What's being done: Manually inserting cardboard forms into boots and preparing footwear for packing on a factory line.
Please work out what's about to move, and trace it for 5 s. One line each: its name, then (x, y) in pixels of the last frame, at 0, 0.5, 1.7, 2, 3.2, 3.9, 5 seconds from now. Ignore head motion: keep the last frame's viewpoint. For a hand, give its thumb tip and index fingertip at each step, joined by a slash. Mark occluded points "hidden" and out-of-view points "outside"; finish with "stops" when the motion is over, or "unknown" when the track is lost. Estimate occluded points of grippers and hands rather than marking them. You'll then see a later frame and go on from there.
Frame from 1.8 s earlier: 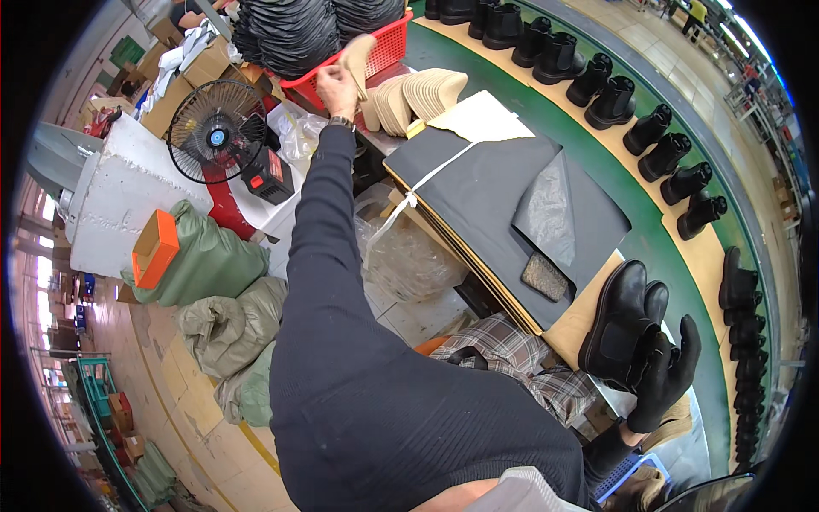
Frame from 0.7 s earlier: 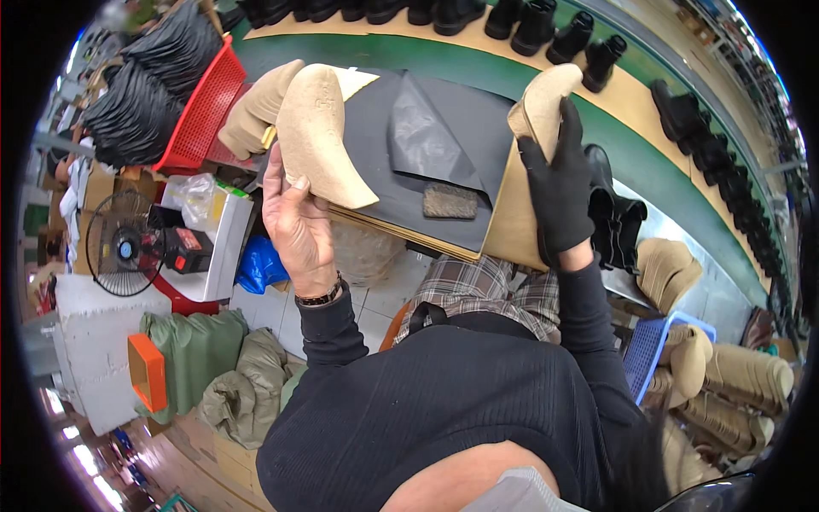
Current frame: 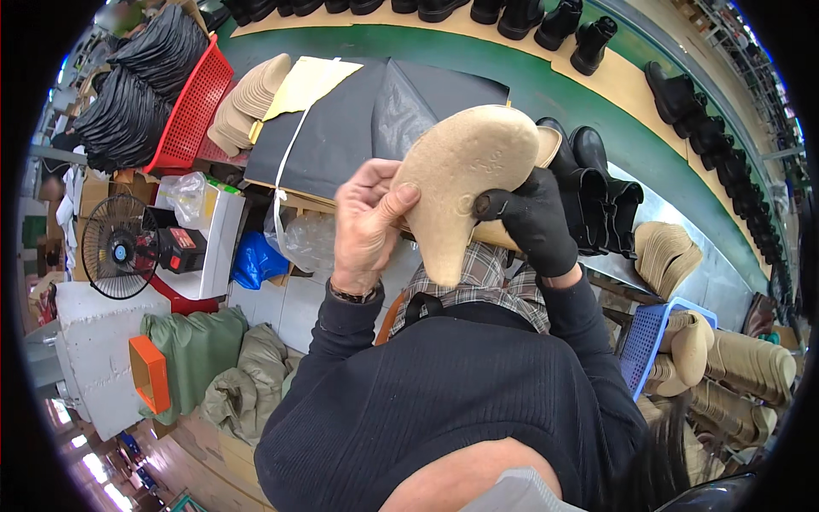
beige cardboard shoe form: (463, 177) (235, 151) (388, 122) (390, 99) hidden hidden hidden
beige cardboard shoe form: (546, 146) (523, 154) (544, 145) stops
black tissue paper sheet: (403, 113) (403, 113) (442, 127) (418, 119) (510, 184) (520, 98) (523, 153)
left hand: (408, 187)/(411, 163) (254, 181)/(237, 183) (399, 171)/(398, 150) (378, 116)/(372, 115) (473, 119)/(458, 84) (551, 135)/(525, 55) (493, 95)/(524, 72)
right hand: (478, 201)/(469, 176) (492, 173)/(487, 149) (447, 194)/(439, 166) (431, 212)/(423, 181) (518, 160)/(513, 121) (537, 234)/(545, 195) (584, 265)/(655, 178)

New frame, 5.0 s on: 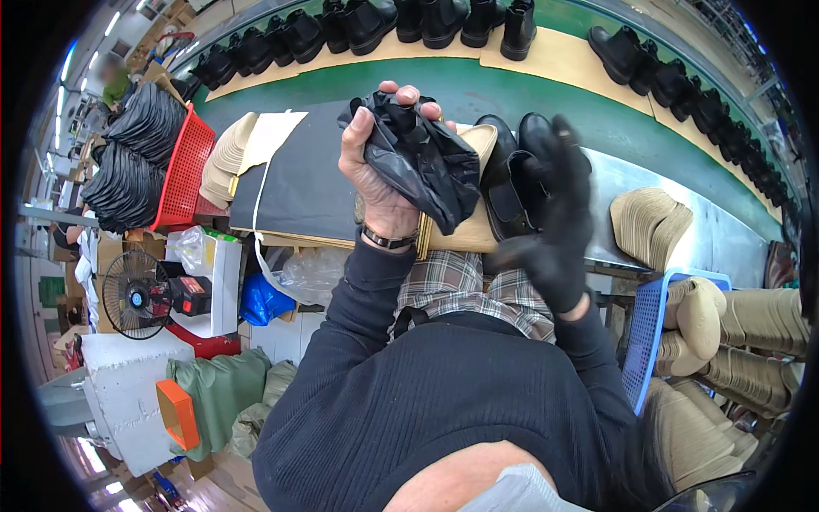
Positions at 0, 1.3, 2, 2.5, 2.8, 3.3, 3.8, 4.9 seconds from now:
black tissue paper sheet: (420, 156) (621, 187) (587, 188) (587, 177) (589, 171) (610, 165) (628, 161) hidden
black leather ankle boot: (543, 143) (543, 143) (543, 143) (543, 143) (543, 143) (543, 143) (543, 143) (573, 158)
left hand: (365, 116)/(393, 85) (619, 156)/(628, 125) (581, 166)/(595, 138) (566, 142)/(569, 113) (562, 147)/(558, 93) (587, 135)/(588, 90) (624, 133)/(609, 117) (581, 228)/(590, 207)
right hand: (486, 245)/(552, 133) (644, 202)/(606, 196) (580, 235)/(632, 181) (620, 226)/(632, 205) (573, 230)/(648, 173) (598, 202)/(616, 168) (647, 189)/(649, 171) (597, 170)/(606, 173)

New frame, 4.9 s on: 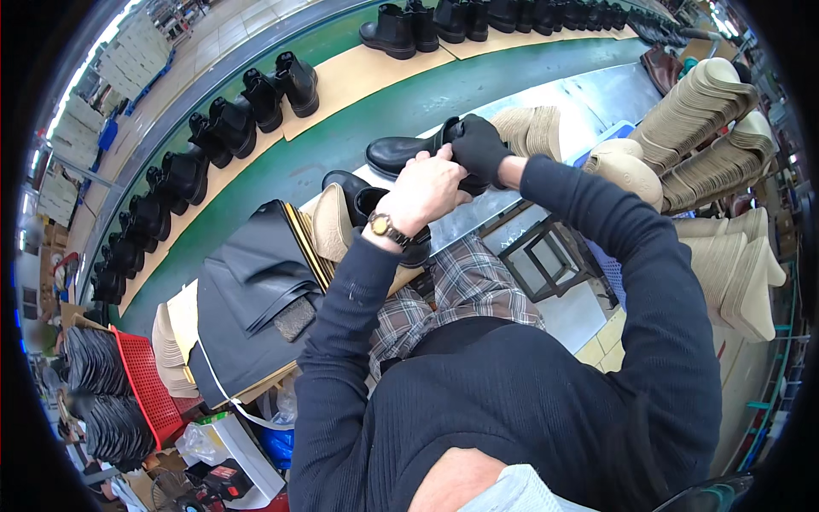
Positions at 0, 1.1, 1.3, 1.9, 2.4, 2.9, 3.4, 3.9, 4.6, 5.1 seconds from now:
beige cardboard shoe form: (331, 223) (331, 223) (331, 223) (331, 223) (331, 223) (331, 223) (331, 223) (335, 228) (318, 209) (321, 206)
black leather ankle boot: (416, 154) (422, 238) (423, 272) (491, 206) (428, 253) (399, 153) (410, 184) (408, 172) stops
left hand: (463, 204)/(458, 180) (345, 458)/(244, 284) (371, 504)/(256, 418) (265, 414)/(213, 154) (473, 338)/(391, 132) (367, 176)/(322, 143) (383, 194)/(355, 169) (310, 230)/(297, 216) (287, 220)/(295, 210) (284, 243)/(303, 215)
right hand: (444, 145)/(454, 140) (427, 253)/(414, 224) (458, 295)/(462, 278) (578, 216)/(630, 166) (391, 144)/(394, 122) (418, 169)/(421, 152) (412, 174)/(406, 162) (434, 167)/(432, 144) (443, 201)/(448, 156) (353, 272)/(333, 201)

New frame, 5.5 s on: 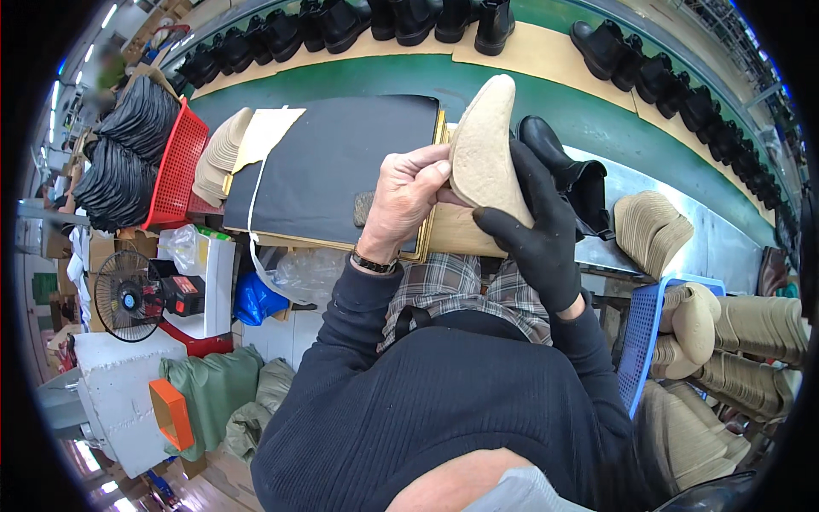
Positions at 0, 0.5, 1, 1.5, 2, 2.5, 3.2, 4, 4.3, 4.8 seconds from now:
beige cardboard shoe form: (486, 151) (547, 116) (460, 171) stops
beige cardboard shoe form: hidden (454, 148) (388, 145) (339, 163) (323, 155) (329, 145) (310, 125) (313, 121) hidden hidden
black tissue paper sheet: (333, 160) (333, 160) (333, 160) (333, 160) (380, 157) (376, 134) (337, 133) (333, 136) (327, 139) (327, 117)
small gray rectangular block: (365, 209) (379, 204) (391, 200) (403, 197) (401, 192) (377, 182) (375, 203) stops
left hand: (443, 160)/(465, 145) (424, 157)/(442, 144) (379, 153)/(377, 124) (363, 203)/(356, 180) (360, 188)/(347, 166) (336, 169)/(335, 159) (313, 165)/(297, 162) (306, 148)/(299, 156) (303, 150)/(288, 160) (323, 152)/(319, 145)
right hand: (481, 218)/(516, 143) (545, 176)/(567, 135) (414, 226)/(434, 154) (412, 212)/(403, 187) (420, 211)/(405, 189) (391, 204)/(384, 176) (355, 162)/(341, 157) (358, 161)/(344, 156) (357, 160)/(344, 155) (342, 167)/(339, 130)

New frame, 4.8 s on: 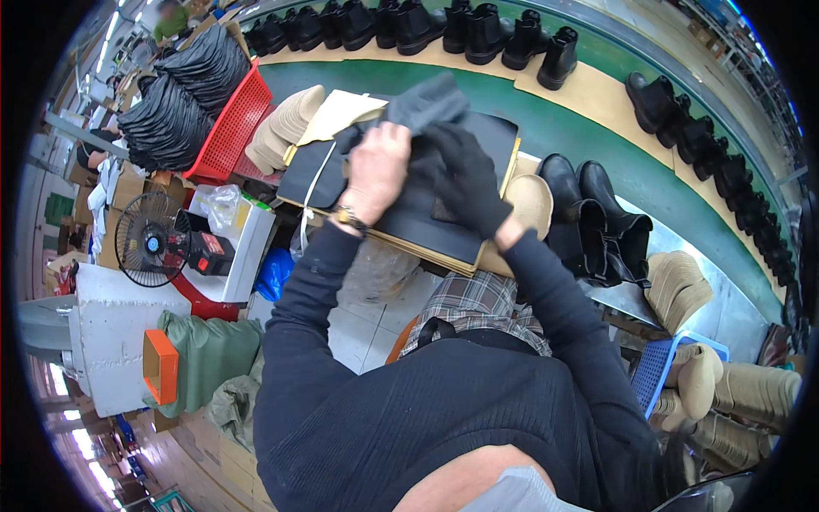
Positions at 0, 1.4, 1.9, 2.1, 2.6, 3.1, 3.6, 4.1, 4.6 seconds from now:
black tissue paper sheet: (416, 115) (567, 190) (553, 179) (557, 185) (693, 242) (680, 246) (664, 225) (646, 208) (656, 205)
left hand: (402, 148)/(402, 140) (479, 123)/(505, 85) (534, 180)/(531, 130) (522, 130)/(547, 119) (652, 219)/(674, 186) (662, 223)/(679, 168) (663, 210)/(655, 144) (640, 167)/(638, 160) (628, 139)/(626, 148)
right hand: (423, 167)/(429, 131) (536, 252)/(539, 219) (549, 268)/(561, 204) (584, 252)/(658, 190) (668, 266)/(650, 259) (671, 257)/(645, 252) (636, 250)/(685, 233) (682, 264)/(628, 234) (646, 251)/(684, 238)

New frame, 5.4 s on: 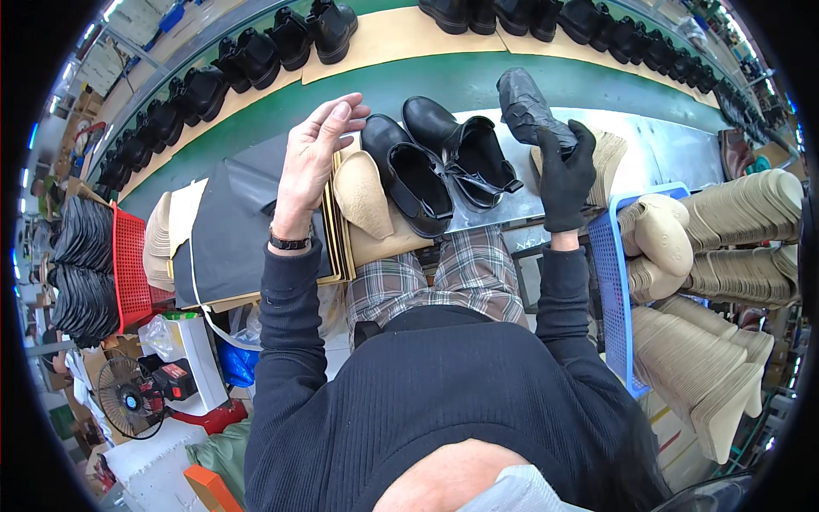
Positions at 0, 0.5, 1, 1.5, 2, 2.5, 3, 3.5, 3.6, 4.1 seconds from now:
beige cardboard shoe form: hidden hidden (163, 277) (163, 277) (161, 277) (141, 284) (141, 283) hidden hidden hidden
black tissue paper sheet: (531, 113) (506, 143) stops
left hand: (342, 103)/(358, 97) (220, 173)/(220, 163) (149, 293)/(150, 293) (151, 227)/(140, 241) (176, 274)/(168, 273) (157, 290)/(159, 287) (157, 293)/(160, 290) (178, 284)/(178, 283) (151, 291)/(148, 294) (509, 98)/(514, 90)
right hand: (544, 135)/(564, 125) (527, 153)/(547, 127) (549, 123)/(571, 104) (530, 110)/(556, 92) (520, 103)/(548, 85) (531, 107)/(553, 84) (529, 108)/(544, 87) (577, 130)/(602, 113) (591, 139)/(616, 129) (565, 150)/(599, 143)

